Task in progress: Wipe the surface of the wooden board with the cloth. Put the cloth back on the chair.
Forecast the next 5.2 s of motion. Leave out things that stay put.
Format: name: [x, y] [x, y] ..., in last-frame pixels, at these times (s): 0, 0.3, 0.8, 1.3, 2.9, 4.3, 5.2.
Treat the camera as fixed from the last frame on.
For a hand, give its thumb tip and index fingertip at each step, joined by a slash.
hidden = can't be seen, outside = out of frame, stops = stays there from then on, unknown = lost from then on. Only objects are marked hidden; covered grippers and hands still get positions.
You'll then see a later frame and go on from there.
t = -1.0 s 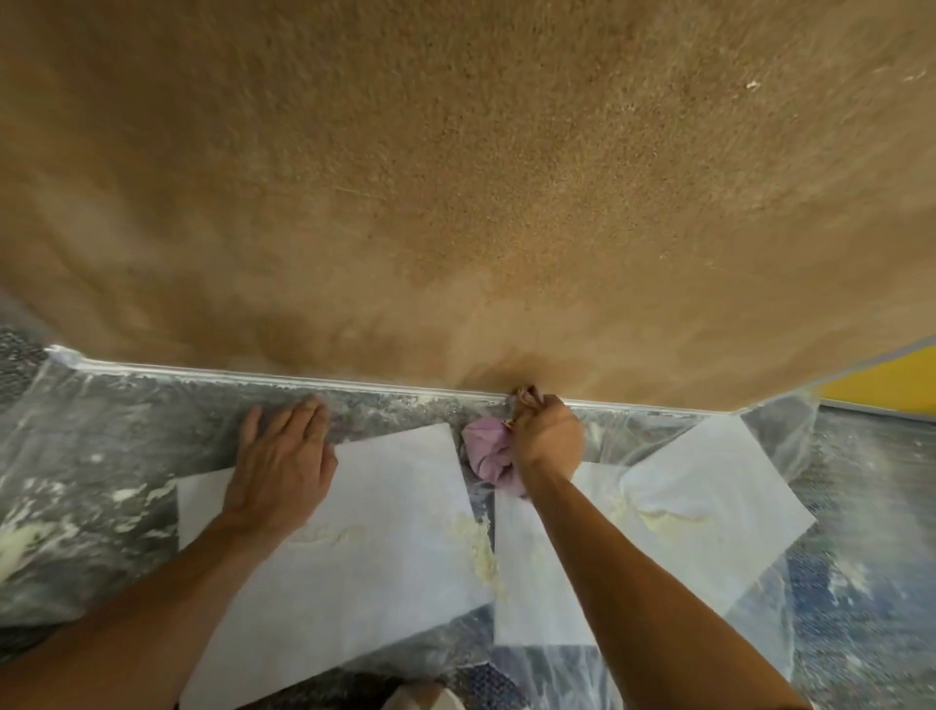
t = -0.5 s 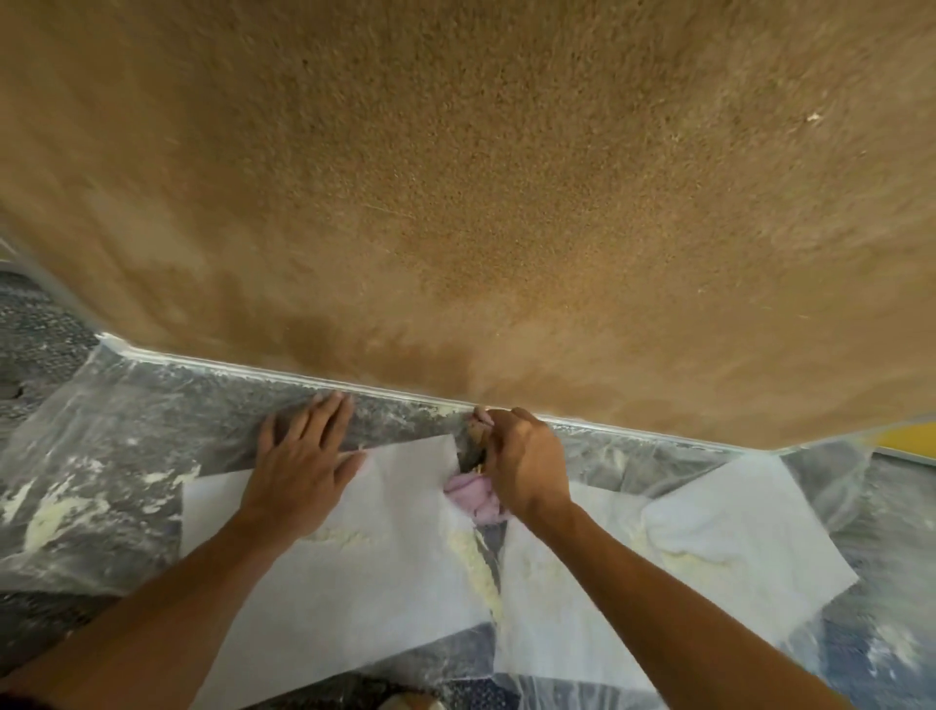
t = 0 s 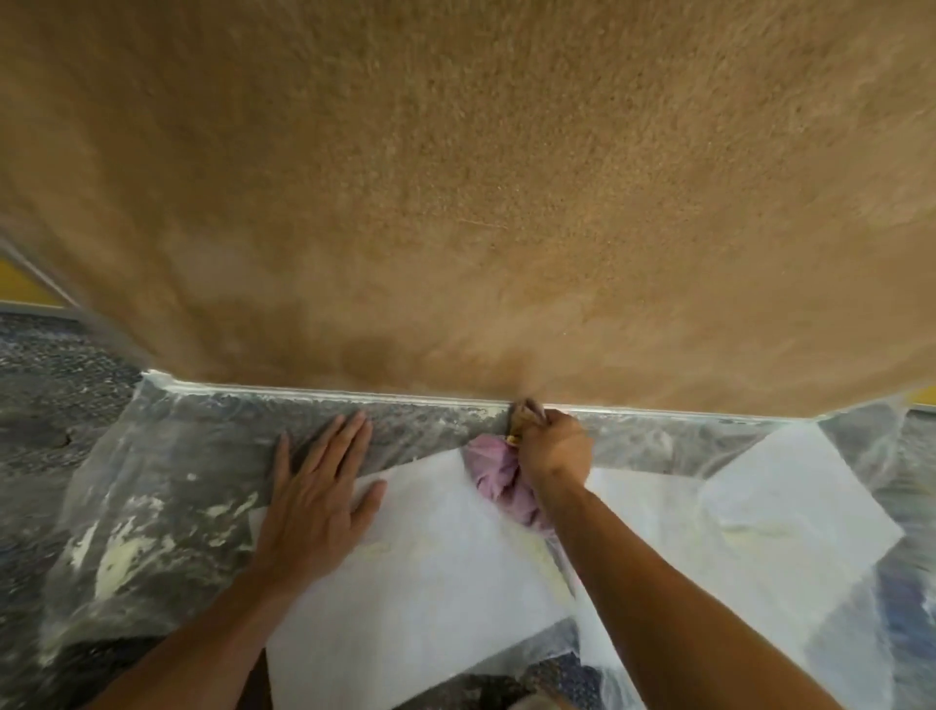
pink cleaning cloth: [505, 468] [480, 471] [498, 469] [434, 462] [345, 462] [271, 461] hidden
left hand: [380, 478]/[363, 426] [378, 475]/[362, 422] [339, 468]/[316, 423] [318, 469]/[290, 424] [252, 478]/[207, 435] [255, 440]/[251, 422] unknown
right hand: [526, 407]/[527, 424] [442, 426]/[450, 413] [482, 409]/[475, 403] [451, 401]/[449, 395] [287, 419]/[308, 399] [237, 386]/[271, 398] unknown

